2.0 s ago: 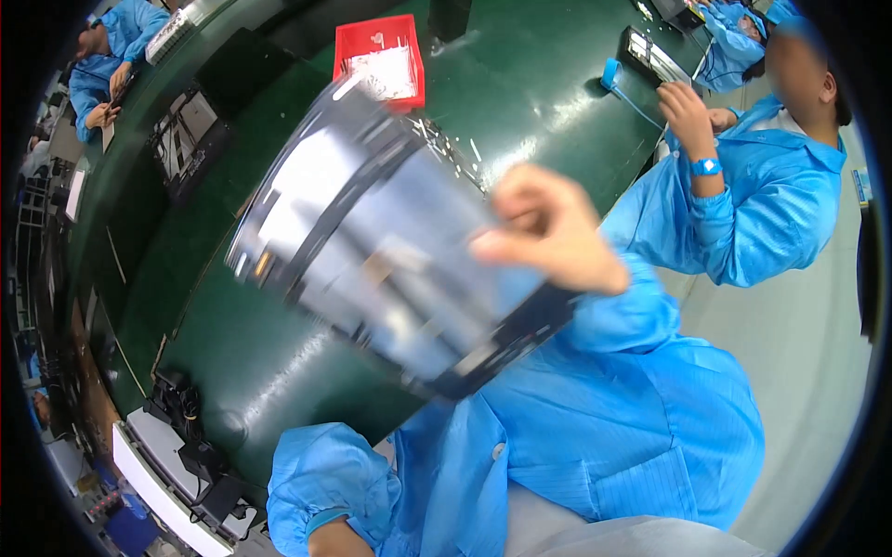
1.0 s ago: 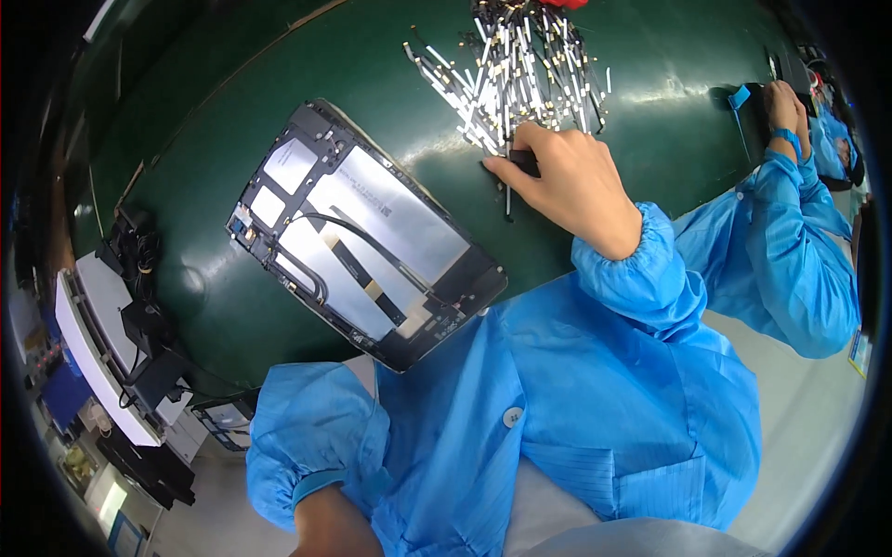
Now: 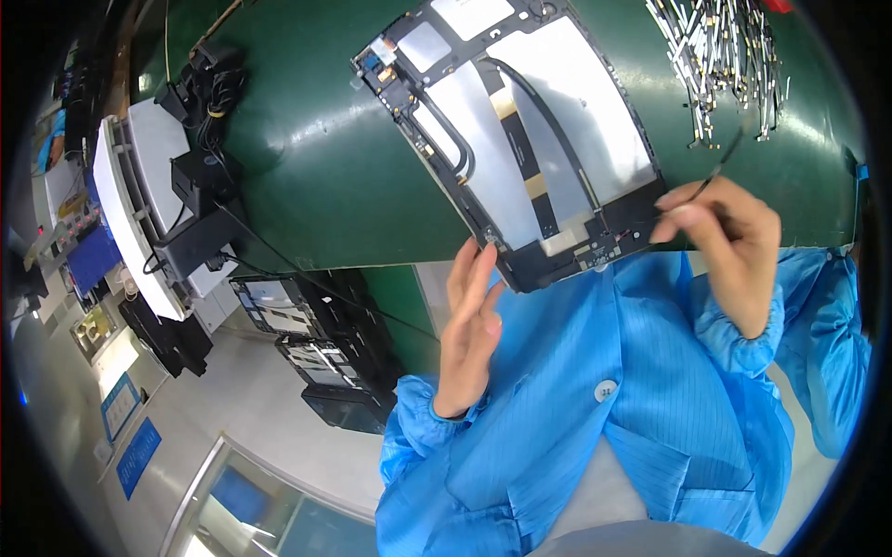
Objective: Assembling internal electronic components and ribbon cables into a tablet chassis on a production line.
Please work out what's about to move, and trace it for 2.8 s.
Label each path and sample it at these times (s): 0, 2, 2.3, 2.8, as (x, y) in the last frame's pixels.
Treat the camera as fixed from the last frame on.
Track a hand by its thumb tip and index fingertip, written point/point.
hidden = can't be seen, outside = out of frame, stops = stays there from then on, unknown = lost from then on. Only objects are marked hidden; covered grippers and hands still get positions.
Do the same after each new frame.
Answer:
open tablet chassis: (519, 136) (543, 167) (539, 167) (537, 157)
thin black ribbon cable: (719, 164) (526, 162) (519, 164) (472, 298)
left hand: (496, 319)/(484, 249) (503, 244)/(494, 239) (514, 237)/(502, 233) (495, 246)/(479, 238)
right hand: (677, 203)/(668, 198) (541, 231)/(545, 222) (538, 236)/(542, 225) (516, 265)/(515, 239)

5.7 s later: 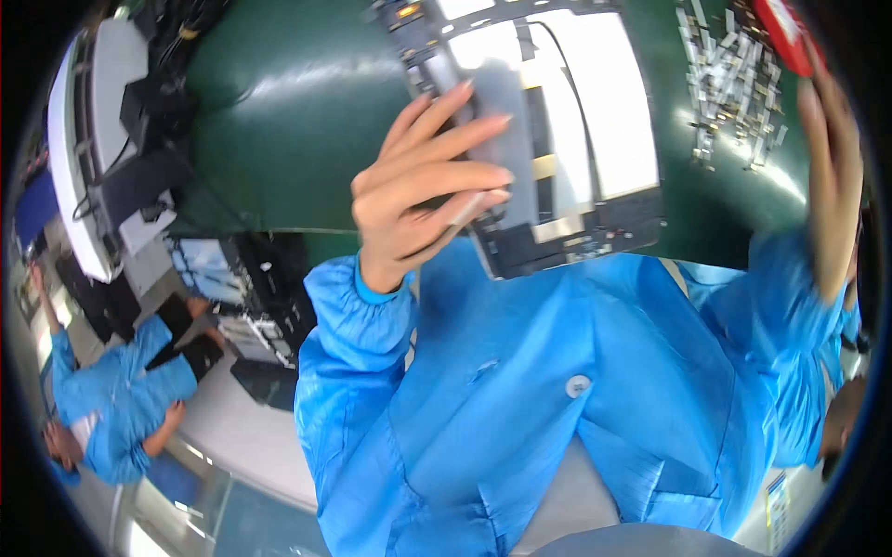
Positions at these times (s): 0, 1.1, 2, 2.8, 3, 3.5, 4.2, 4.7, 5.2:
open tablet chassis: (537, 125) (539, 112) (539, 112) (539, 112) (539, 112) (539, 112) (520, 102) hidden hidden
thin black ribbon cable: (453, 226) (470, 178) (510, 163) (512, 108) (517, 110) (510, 115) (491, 136) hidden hidden
small black pry tool: hidden hidden hidden hidden hidden hidden (664, 193) (689, 124) (635, 130)
left hand: (501, 195)/(502, 173) (488, 177)/(492, 159) (505, 133)/(512, 128) (504, 263)/(493, 162) (521, 238)/(502, 126) (509, 136)/(518, 69) (502, 230)/(428, 162) unknown

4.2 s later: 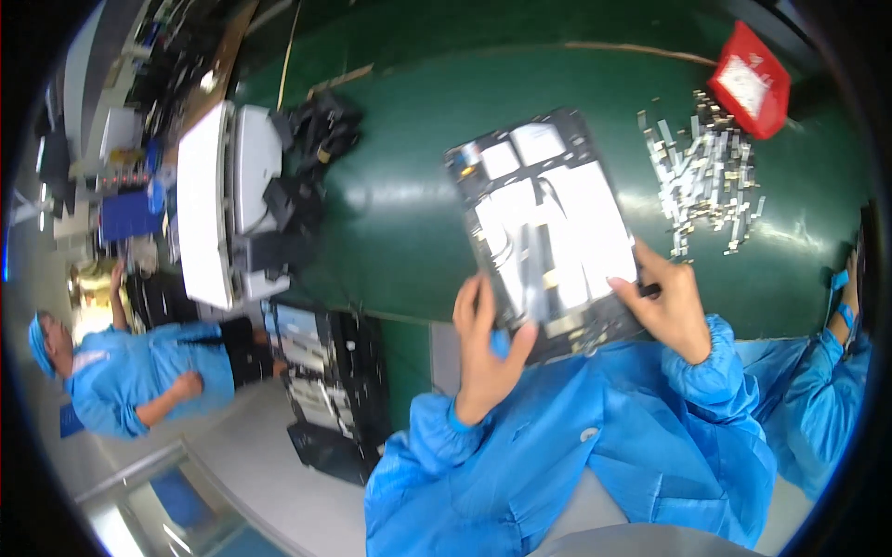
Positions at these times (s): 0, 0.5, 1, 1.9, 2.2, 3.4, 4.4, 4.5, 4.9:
open tablet chassis: (546, 237) outside outside stops
thin black ribbon cable: (525, 262) outside hidden hidden hidden hidden hidden hidden hidden
small black pry tool: (649, 290) (657, 233) (622, 246) (589, 250) (565, 243) (570, 265) stops
left hand: (533, 328)/(485, 278) (453, 14)/outside outside (558, 38)/(548, 26) (564, 36)/(556, 25) (556, 41)/(549, 28) stops
right hand: (618, 283)/(630, 235) (629, 203)/(625, 188) (599, 227)/(597, 222) (561, 239)/(582, 246) (562, 244)/(565, 240) (538, 262)/(552, 262) stops

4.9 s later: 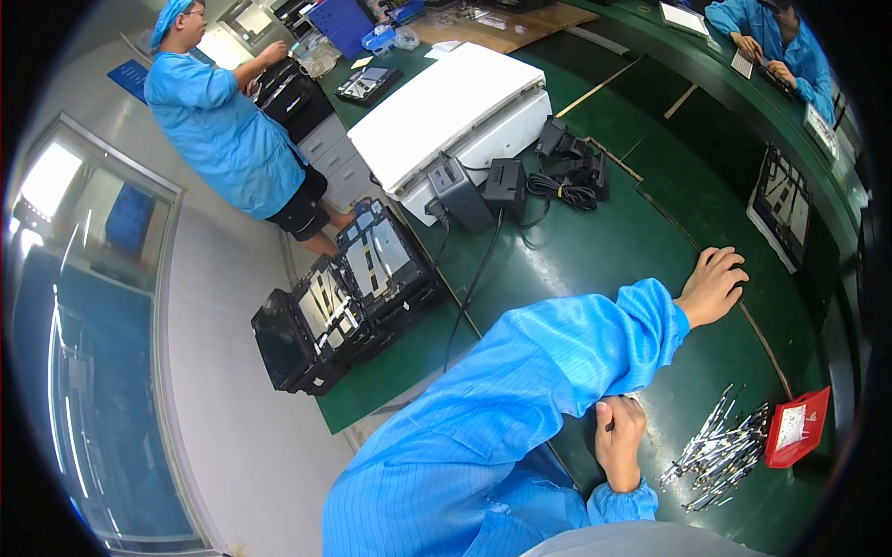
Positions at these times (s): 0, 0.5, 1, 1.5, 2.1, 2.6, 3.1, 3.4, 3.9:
small black pry tool: (610, 423) (611, 424) (608, 426) (579, 414) (569, 401) stops
left hand: (738, 292)/(742, 279) (738, 292)/(743, 279) (736, 293)/(742, 280) (731, 280)/(737, 269) (727, 275)/(733, 262) (725, 273)/(732, 259) unknown
right hand: (597, 403)/(602, 411) (599, 403)/(602, 410) (598, 404)/(600, 413) (576, 396)/(585, 406) (568, 388)/(574, 395) stops

